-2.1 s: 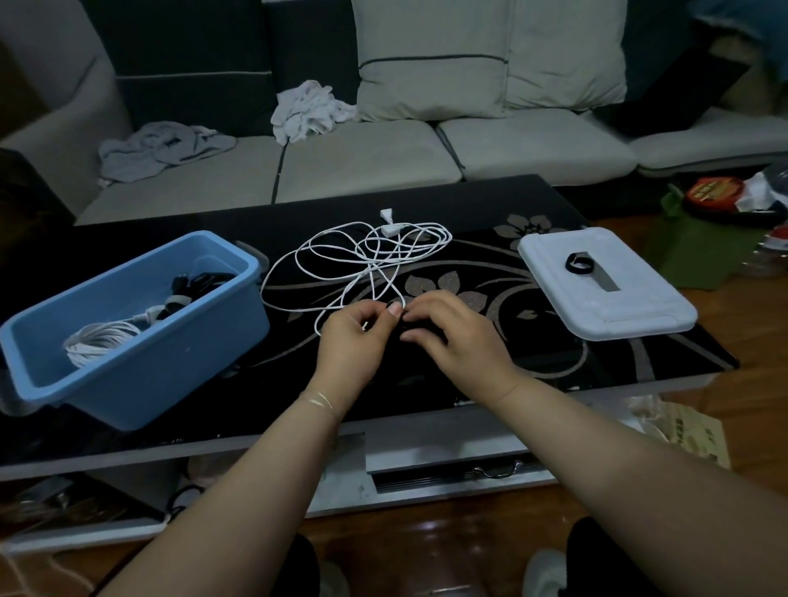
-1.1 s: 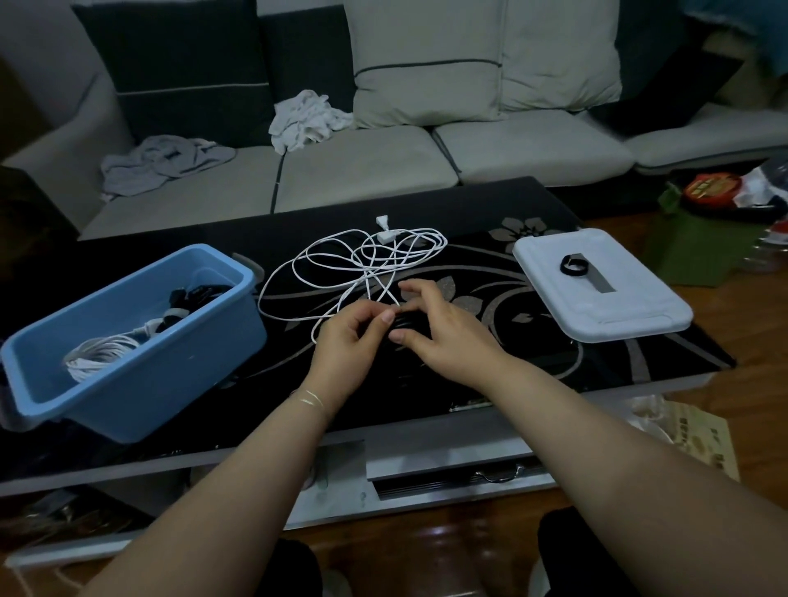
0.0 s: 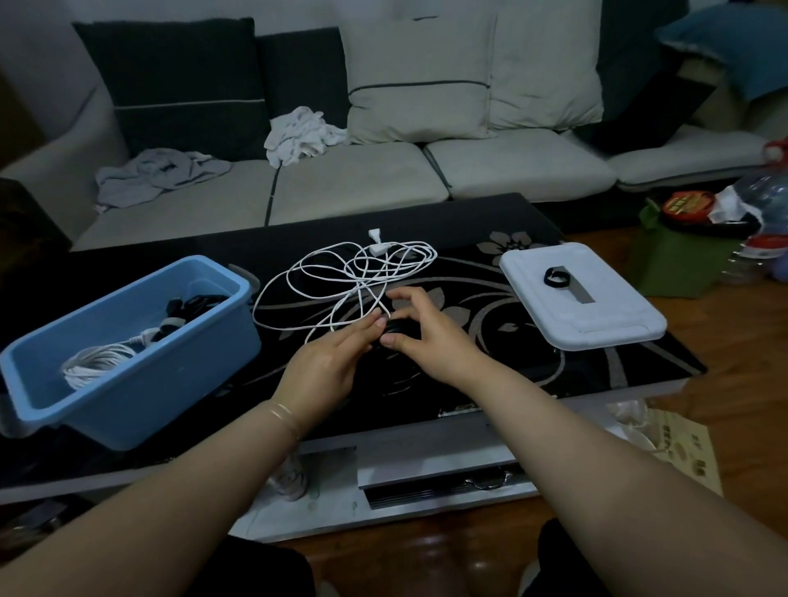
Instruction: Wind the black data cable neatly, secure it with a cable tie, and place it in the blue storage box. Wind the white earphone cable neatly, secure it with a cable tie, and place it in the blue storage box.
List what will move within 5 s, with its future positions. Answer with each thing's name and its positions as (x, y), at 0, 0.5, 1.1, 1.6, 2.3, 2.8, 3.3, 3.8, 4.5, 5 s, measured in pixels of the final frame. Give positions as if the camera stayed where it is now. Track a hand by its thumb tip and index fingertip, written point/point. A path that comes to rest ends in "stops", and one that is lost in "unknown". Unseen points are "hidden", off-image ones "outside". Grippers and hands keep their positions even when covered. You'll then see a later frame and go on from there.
coiled black data cable: (396, 330) (375, 339) (352, 327) (317, 306) (142, 319) (116, 347) stops
long white cable: (356, 275) (356, 275) (356, 275) (356, 275) (356, 275) (356, 275) (356, 275) (356, 275) (369, 302) (385, 307)
left hand: (365, 347)/(385, 319) (358, 319)/(363, 351) (338, 314)/(344, 348) (302, 299)/(306, 323) (134, 342)/(139, 351) (183, 331)/(171, 311) (169, 320)/(174, 316) (337, 327)/(334, 304) (379, 357)/(363, 352) (358, 325)/(362, 307)
right hand: (380, 337)/(386, 297) (371, 350)/(372, 300) (339, 347)/(335, 283) (317, 334)/(333, 246) (322, 337)/(339, 268) (330, 331)/(343, 280) (327, 338)/(338, 301) (375, 344)/(375, 314) (397, 322)/(414, 327) (419, 256)/(412, 253)

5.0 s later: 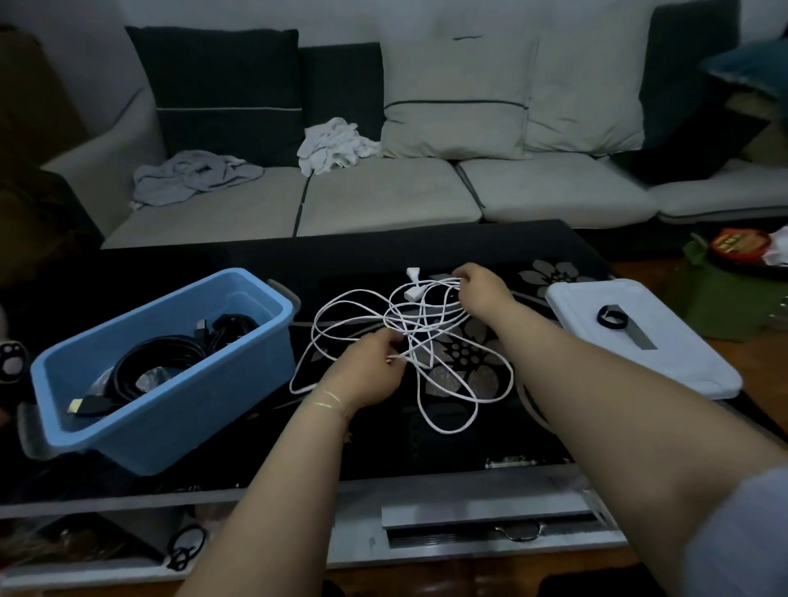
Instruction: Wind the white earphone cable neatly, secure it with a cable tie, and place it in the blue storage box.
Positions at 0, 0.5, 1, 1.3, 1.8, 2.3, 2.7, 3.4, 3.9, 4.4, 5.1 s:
long white cable: (421, 332) (419, 332) (424, 324) (416, 361) (437, 390) (400, 367) (402, 364) (437, 382) (466, 376) (423, 368) (438, 363)
left hand: (400, 356)/(404, 335) (390, 322)/(384, 300) (365, 276)/(339, 250) (420, 295)/(430, 321) (431, 355)/(449, 385) (320, 288)/(357, 293) (343, 295)/(378, 283) (433, 349)/(460, 357) (476, 364)/(498, 399) (378, 304)/(414, 286) (428, 327)/(443, 345)
right hand: (464, 283)/(456, 278) (450, 275)/(463, 287) (432, 168)/(423, 176) (413, 282)/(407, 300) (444, 315)/(445, 324) (420, 355)/(423, 367) (404, 383)/(399, 379) (445, 390)/(447, 416) (469, 345)/(513, 361) (448, 353)/(455, 377) (413, 403)/(449, 433)

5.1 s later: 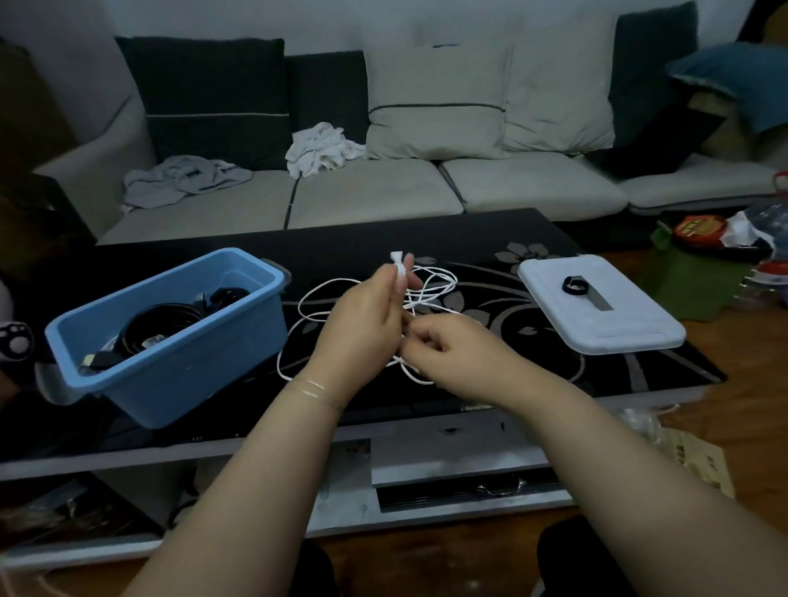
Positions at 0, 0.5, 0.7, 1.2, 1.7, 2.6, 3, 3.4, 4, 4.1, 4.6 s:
long white cable: (410, 302) (430, 313) (436, 316) (389, 307) (383, 314) (423, 315) (376, 304) (367, 304) (412, 310) (412, 324) (423, 323)
left hand: (401, 272)/(415, 290) (432, 314)/(410, 326) (431, 301)/(444, 331) (331, 251)/(348, 248) (346, 261)/(363, 247) (422, 313)/(461, 325) (359, 286)/(392, 254) (360, 279)/(370, 247) (461, 335)/(422, 334) (460, 347)/(419, 343) (432, 327)/(447, 340)
right hand: (391, 339)/(421, 362) (444, 289)/(473, 311) (454, 267)/(483, 293) (424, 295)/(437, 324) (377, 365)/(370, 354) (443, 260)/(448, 292) (401, 334)/(390, 312) (396, 352)/(392, 350) (424, 374)/(429, 382) (431, 365)/(453, 371) (432, 291)/(462, 316)

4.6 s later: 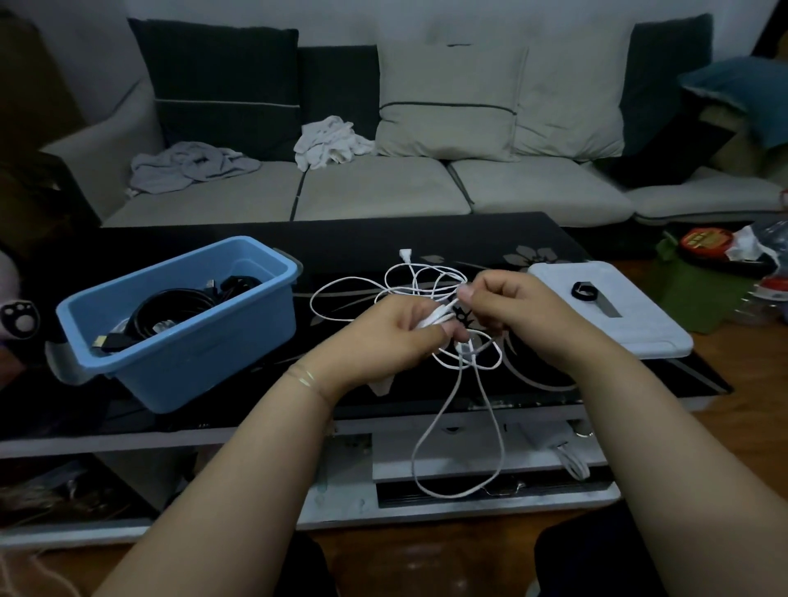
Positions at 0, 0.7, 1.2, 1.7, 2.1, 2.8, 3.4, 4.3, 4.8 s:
long white cable: (441, 320) (381, 300) (393, 287) (444, 304) (449, 306) (362, 298) (407, 288) (390, 302) (382, 300)
left hand: (449, 324)/(463, 338) (377, 277)/(400, 255) (409, 279)/(387, 239) (447, 299)/(435, 308) (439, 283)/(473, 299) (348, 254)/(362, 240) (427, 286)/(413, 293) (385, 262)/(428, 254) (383, 263)/(395, 240)
right hand: (452, 288)/(481, 314) (418, 353)/(392, 324) (412, 348)/(396, 348) (471, 283)/(477, 309) (472, 255)/(479, 286) (399, 349)/(375, 321) (414, 325)/(420, 350) (428, 305)/(410, 298) (400, 348)/(385, 322)

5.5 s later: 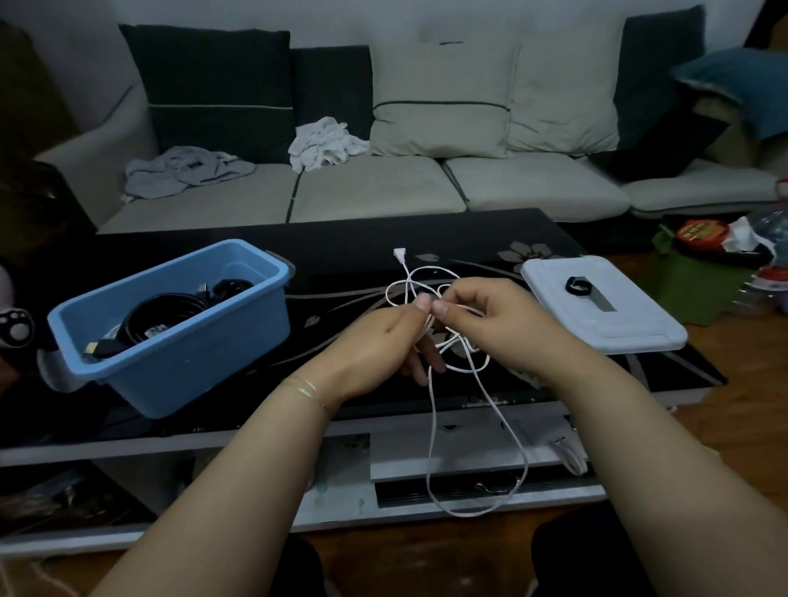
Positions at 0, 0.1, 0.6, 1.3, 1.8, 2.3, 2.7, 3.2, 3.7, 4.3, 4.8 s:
long white cable: (438, 327) (442, 330) (422, 324) (355, 302) (388, 302) (423, 307) (450, 317) (369, 290) (367, 302) (403, 293) (411, 322)
left hand: (428, 292)/(450, 337) (435, 302)/(452, 344) (422, 293)/(453, 319) (338, 261)/(374, 259) (379, 249)/(399, 251) (446, 307)/(435, 324) (441, 304)/(465, 313) (358, 246)/(412, 253) (348, 246)/(382, 251) (430, 287)/(435, 295) (430, 344)/(415, 333)
right hand: (425, 304)/(436, 323) (430, 301)/(455, 317) (440, 279)/(465, 304) (384, 343)/(365, 323) (389, 342)/(389, 329) (441, 295)/(436, 279) (451, 271)/(454, 283) (398, 312)/(388, 311) (381, 338)/(386, 345) (391, 335)/(399, 331) (415, 344)/(410, 302)

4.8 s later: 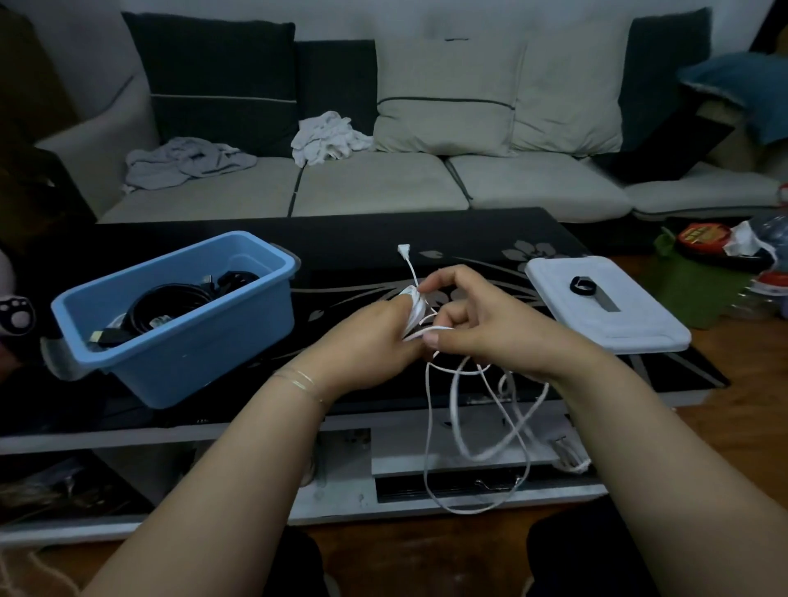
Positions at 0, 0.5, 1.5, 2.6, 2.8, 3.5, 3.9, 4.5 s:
long white cable: (420, 318) (427, 310) (366, 302) (438, 319) (439, 305) (424, 322) (411, 312) (372, 301)
left hand: (438, 340)/(423, 329) (435, 314)/(447, 322) (369, 259)/(382, 248) (448, 292)/(445, 334) (444, 294)/(469, 314) (440, 290)/(450, 311) (420, 269)/(455, 288) (374, 250)/(387, 245)
right hand: (423, 339)/(419, 297) (443, 280)/(457, 296) (398, 334)/(397, 334) (435, 288)/(451, 289) (452, 270)/(459, 277) (445, 261)/(450, 278) (431, 285)/(413, 284) (396, 351)/(376, 312)

